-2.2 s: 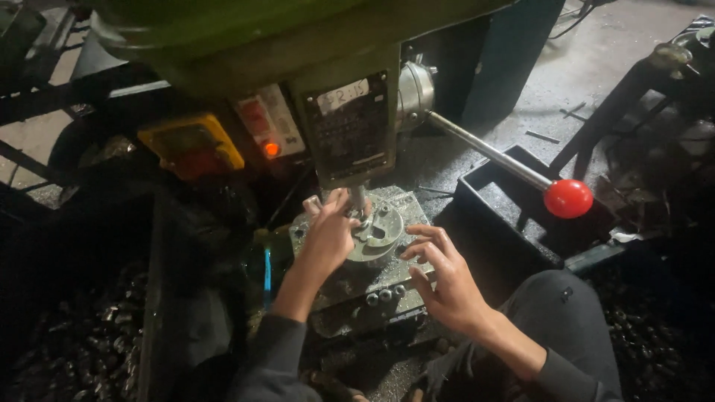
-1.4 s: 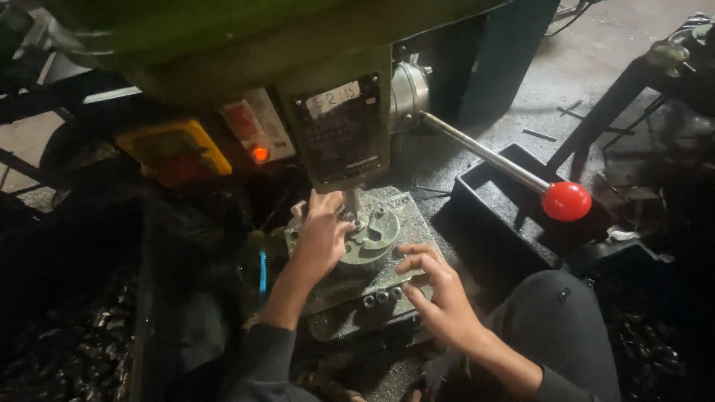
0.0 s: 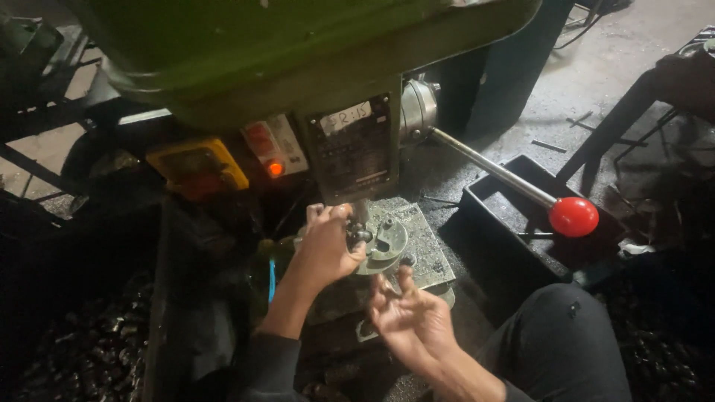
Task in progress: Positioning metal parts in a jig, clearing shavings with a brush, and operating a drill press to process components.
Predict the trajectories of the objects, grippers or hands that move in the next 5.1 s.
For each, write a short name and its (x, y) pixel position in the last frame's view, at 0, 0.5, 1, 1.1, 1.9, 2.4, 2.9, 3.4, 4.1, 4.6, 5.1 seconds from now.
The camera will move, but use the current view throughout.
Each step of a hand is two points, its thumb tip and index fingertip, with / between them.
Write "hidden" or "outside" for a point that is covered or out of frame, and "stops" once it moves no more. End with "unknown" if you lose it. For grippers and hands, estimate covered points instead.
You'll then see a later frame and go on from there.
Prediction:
small metal part: (356, 233) (286, 281) (292, 284) (289, 283) (287, 280) (287, 281) (291, 279) (293, 282) (353, 233) (359, 229) (359, 228)
jig cam clamp plate: (390, 240) (377, 238) (368, 239) (367, 238) (371, 239) (367, 239) (374, 238) (370, 238) (388, 241) stops
left hand: (361, 246)/(349, 217) (305, 283)/(269, 246) (313, 287)/(269, 244) (311, 287)/(265, 243) (309, 286)/(264, 243) (310, 286)/(263, 244) (311, 287)/(266, 243) (314, 287)/(268, 242) (361, 247)/(351, 213) (355, 243)/(358, 222) (360, 237)/(357, 215)
right hand: (396, 309)/(406, 278) (365, 275)/(365, 243) (354, 267)/(373, 260) (363, 267)/(369, 251) (358, 270)/(366, 243) (356, 272)/(370, 249) (371, 274)/(361, 234) (359, 269)/(368, 256) (432, 281)/(437, 262) (424, 280)/(421, 266) (419, 276)/(409, 265)

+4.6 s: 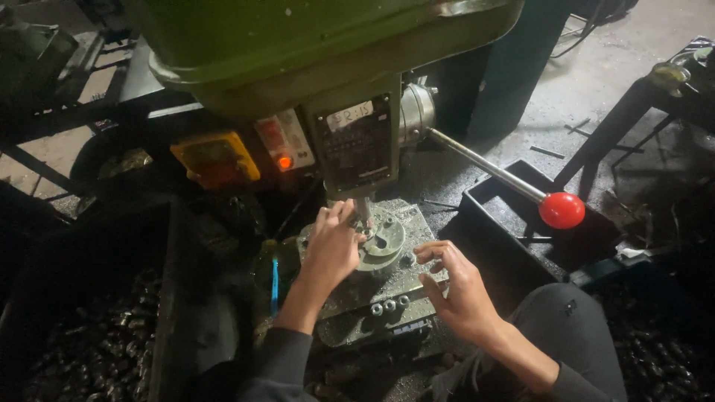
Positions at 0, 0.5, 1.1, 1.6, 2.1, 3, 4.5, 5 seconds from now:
blue toothbrush: (275, 283) (275, 283) (275, 283) (275, 283) (275, 283) (264, 275) (275, 264) (357, 251)
drill press feed handle with red knob: (494, 170) (494, 170) (494, 170) (494, 170) (494, 170) (494, 170) (494, 170) (473, 179)
left hand: (356, 240)/(359, 221) (361, 235)/(358, 214) (353, 236)/(360, 224) (346, 233)/(349, 216) (273, 310)/(256, 291) (275, 320)/(259, 287) (278, 317)/(269, 279) (355, 290)/(352, 260)
right hand: (423, 276)/(420, 262) (418, 272)/(408, 260) (404, 304)/(402, 276) (401, 298)/(402, 281) (406, 281)/(384, 269) (417, 314)/(411, 296) (587, 103)/(592, 99) unknown

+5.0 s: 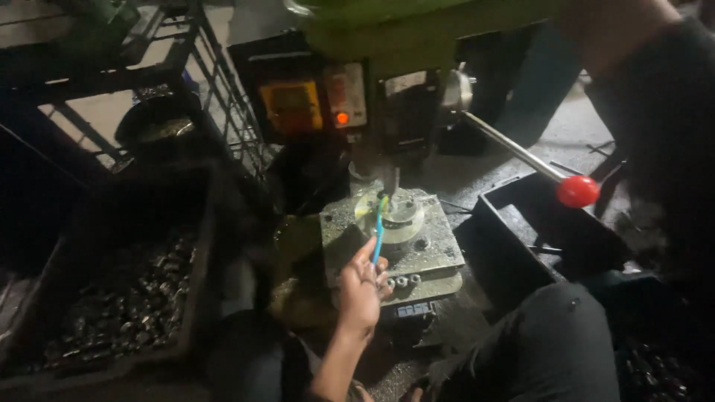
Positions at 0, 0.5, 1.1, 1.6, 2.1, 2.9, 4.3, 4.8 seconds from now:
blue toothbrush: (380, 227) (382, 234) (342, 226) (295, 242) (296, 241) (298, 234) (299, 238) (295, 255)
drill press feed handle with red knob: (500, 161) (476, 164) (514, 156) (498, 163) (521, 159) stops
left hand: (373, 261)/(373, 235) (377, 262)/(379, 236) (342, 282)/(337, 234) (295, 275)/(275, 239) (304, 272)/(280, 247) (305, 250)/(296, 235) (310, 256)/(302, 237) (301, 253)/(289, 233)

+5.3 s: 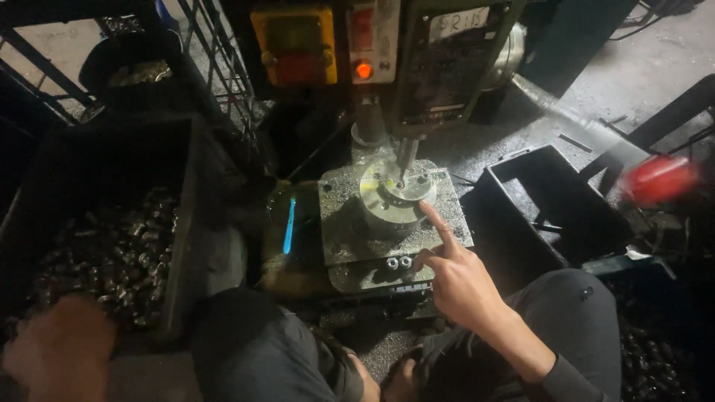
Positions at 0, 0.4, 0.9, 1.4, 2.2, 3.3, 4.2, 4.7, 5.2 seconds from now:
small metal part: hidden hidden (248, 275) (358, 194) (402, 184) stops
jig cam clamp plate: (414, 189) (414, 189) (411, 189) (429, 192) (429, 192) (429, 192) (429, 192) (429, 192) (422, 191)
left hand: (91, 320)/(82, 328) (119, 315)/(102, 310) (245, 260)/(254, 251) (349, 204)/(370, 180) (406, 189)/(397, 182) (466, 281)/(472, 258) (408, 193)/(384, 146) (404, 187)/(397, 181) (331, 205)/(331, 185)
right hand: (447, 275)/(417, 275) (419, 238)/(418, 203) (436, 213)/(415, 173) (453, 216)/(452, 200) (421, 259)/(432, 227) (455, 284)/(438, 259) (461, 230)/(461, 211) (459, 236)/(456, 212) (449, 242)/(438, 215)

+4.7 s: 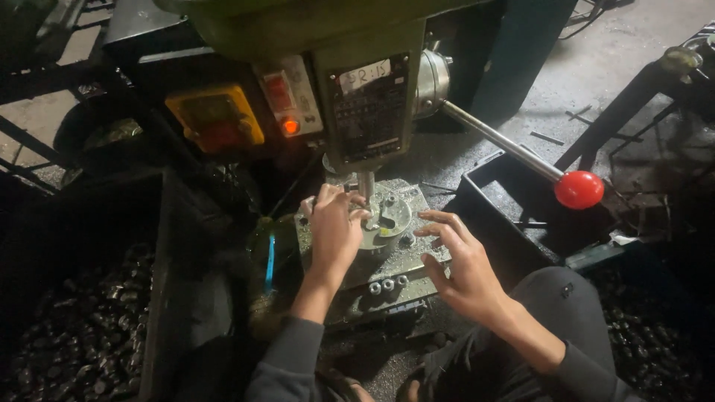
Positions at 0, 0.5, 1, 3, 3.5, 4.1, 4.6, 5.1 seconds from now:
blue toothbrush: (270, 260) (270, 255) (269, 249) (279, 243) (358, 235) (305, 234) (270, 256) (272, 257)
drill press feed handle with red knob: (508, 145) (508, 145) (508, 145) (508, 145) (499, 145) (483, 144) (468, 158) (425, 183)
jig cam clamp plate: (395, 217) (384, 216) stops
left hand: (371, 212)/(363, 208) (300, 241)/(297, 222) (279, 269)/(255, 261) (284, 278)/(284, 259) (354, 270)/(355, 241) (315, 277)/(305, 241) (270, 297)/(253, 262) (276, 292)/(256, 266)
right hand: (424, 255)/(416, 234) (415, 263)/(402, 238) (413, 263)/(406, 232) (560, 19)/outside unknown

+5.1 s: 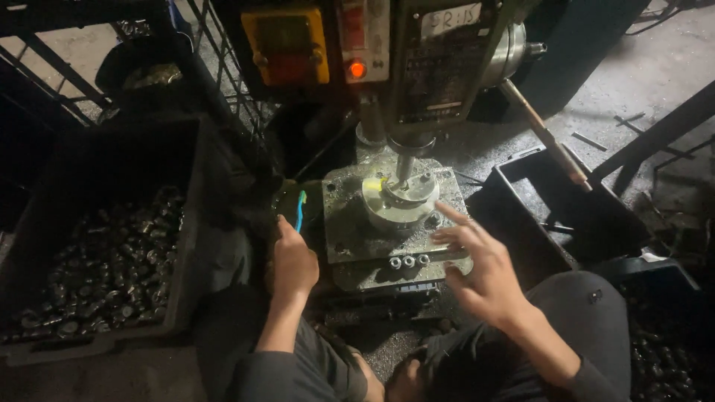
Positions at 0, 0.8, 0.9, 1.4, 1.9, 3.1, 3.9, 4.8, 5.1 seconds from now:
small metal part: hidden hidden hidden hidden hidden hidden (100, 248) (151, 256) (161, 259)
left hand: (298, 250)/(282, 221) (303, 250)/(282, 221) (304, 249)/(283, 221) (300, 239)/(288, 217) (289, 227)/(249, 213) (113, 308)/(94, 302) (118, 263)/(100, 240) (172, 255)/(164, 245) (175, 259)/(165, 248)
right hand: (451, 270)/(435, 241) (435, 275)/(419, 255) (435, 275)/(418, 258) (432, 276)/(419, 262) (433, 276)/(419, 262) (435, 273)/(418, 263) (433, 273)/(418, 244) (455, 209)/(480, 177) (368, 238)/(390, 188)

